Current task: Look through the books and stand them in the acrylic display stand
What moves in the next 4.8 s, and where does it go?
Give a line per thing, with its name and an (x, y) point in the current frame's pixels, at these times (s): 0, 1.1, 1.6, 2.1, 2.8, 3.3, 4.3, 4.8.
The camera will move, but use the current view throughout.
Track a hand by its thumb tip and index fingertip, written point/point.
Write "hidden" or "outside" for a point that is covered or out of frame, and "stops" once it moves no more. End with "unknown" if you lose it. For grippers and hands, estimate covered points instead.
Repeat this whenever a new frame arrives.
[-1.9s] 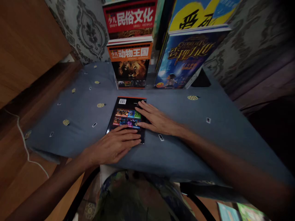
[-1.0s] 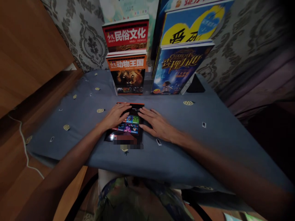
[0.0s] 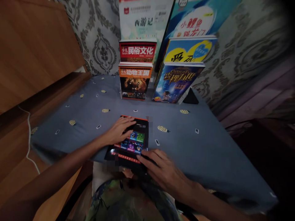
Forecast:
red and black paperback book titled 名胜典故: (129, 140) (136, 98) (134, 113) (140, 75) (139, 70) (138, 75) (137, 79) (137, 78)
left hand: (132, 131)/(137, 123) (116, 87)/(130, 86) (122, 96)/(128, 105) unknown
right hand: (148, 166)/(135, 157) (152, 100)/(145, 95) (148, 115)/(149, 97) (154, 83)/(153, 70) (151, 79)/(148, 80) (150, 84)/(147, 86) (148, 89)/(146, 88) (150, 75)/(154, 55)

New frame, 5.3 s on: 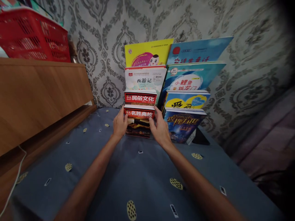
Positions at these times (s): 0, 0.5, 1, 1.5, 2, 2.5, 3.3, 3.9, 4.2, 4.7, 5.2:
left hand: (126, 114)/(127, 105) (126, 113)/(127, 105) (128, 96)/(128, 86) (124, 95)/(124, 87) (125, 95)/(129, 92) (125, 97)/(126, 92) (125, 111)/(128, 107) (132, 119)/(133, 107) (138, 118)/(139, 108) stops
right hand: (150, 117)/(153, 104) (148, 117)/(152, 106) (149, 105)/(160, 89) (149, 102)/(157, 86) (149, 100)/(151, 87) (149, 100)/(151, 86) (149, 118)/(153, 108) (146, 122)/(146, 106) (145, 120)/(140, 108) (142, 119)/(139, 107) (142, 120)/(137, 108)

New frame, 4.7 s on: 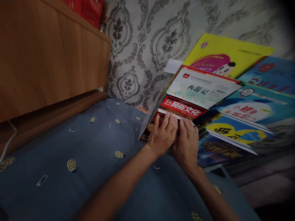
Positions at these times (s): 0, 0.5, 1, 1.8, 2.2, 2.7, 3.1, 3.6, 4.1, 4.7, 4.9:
left hand: (172, 130)/(176, 118) (171, 129)/(175, 118) (163, 126)/(166, 110) (168, 127)/(171, 110) (173, 117)/(173, 100) (187, 105)/(188, 96) (195, 96)/(200, 84) (203, 82)/(208, 67) (265, 46)/(279, 26) (239, 46)/(249, 41) (241, 47)/(249, 42)
right hand: (175, 133)/(180, 119) (174, 134)/(181, 120) (178, 133)/(184, 119) (182, 147)/(193, 130) (201, 154)/(210, 136) (203, 114)/(201, 98) (212, 106)/(209, 91) (219, 91)/(221, 73) outside/(294, 53) outside outside

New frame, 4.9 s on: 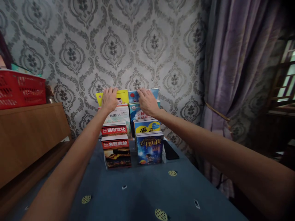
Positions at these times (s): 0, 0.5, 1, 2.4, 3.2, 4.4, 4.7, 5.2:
left hand: (115, 96)/(118, 92) (126, 93)/(131, 86) (125, 95)/(131, 92) (131, 105)/(131, 106) (138, 127)/(141, 120) (138, 144)/(141, 134) (140, 142)/(139, 132) (140, 138)/(135, 129)
right hand: (139, 98)/(136, 91) (148, 94)/(143, 88) (152, 95)/(151, 88) (157, 108)/(154, 100) (154, 127)/(149, 119) (156, 144)/(152, 133) (158, 140)/(156, 129) (159, 132)/(156, 126)

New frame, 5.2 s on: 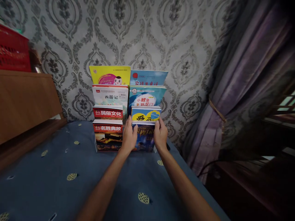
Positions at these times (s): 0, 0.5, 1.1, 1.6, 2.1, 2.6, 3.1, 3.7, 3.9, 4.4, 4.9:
left hand: (135, 124)/(132, 115) (135, 124)/(132, 114) (135, 123)/(133, 115) (135, 124)/(131, 114) (135, 122)/(132, 114) (115, 112)/(118, 105) (109, 117)/(117, 110) (85, 112)/(89, 109) (83, 113)/(89, 111) (106, 112)/(106, 102) (115, 96)/(118, 86)
right hand: (157, 121)/(155, 115) (157, 120)/(155, 116) (156, 121)/(154, 115) (156, 120)/(155, 115) (157, 119)/(155, 115) (164, 116)/(157, 114) (126, 135)/(121, 137) (123, 138)/(118, 136) (120, 140)/(116, 133) (123, 138)/(117, 132) (139, 107)/(134, 102)

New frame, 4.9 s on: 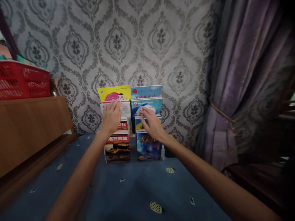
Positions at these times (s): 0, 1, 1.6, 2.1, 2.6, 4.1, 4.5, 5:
left hand: (120, 111)/(122, 102) (112, 108)/(115, 101) (105, 120)/(108, 113) (102, 117)/(104, 110) (94, 98)/(95, 94) (113, 185)/(118, 180) (102, 191)/(108, 183) (102, 193)/(107, 185)
right hand: (141, 118)/(137, 114) (143, 103)/(140, 95) (147, 91)/(141, 87) (146, 92)/(140, 87) (155, 104)/(147, 96) (158, 190)/(153, 185) (168, 207)/(161, 197) (169, 175)/(171, 169)

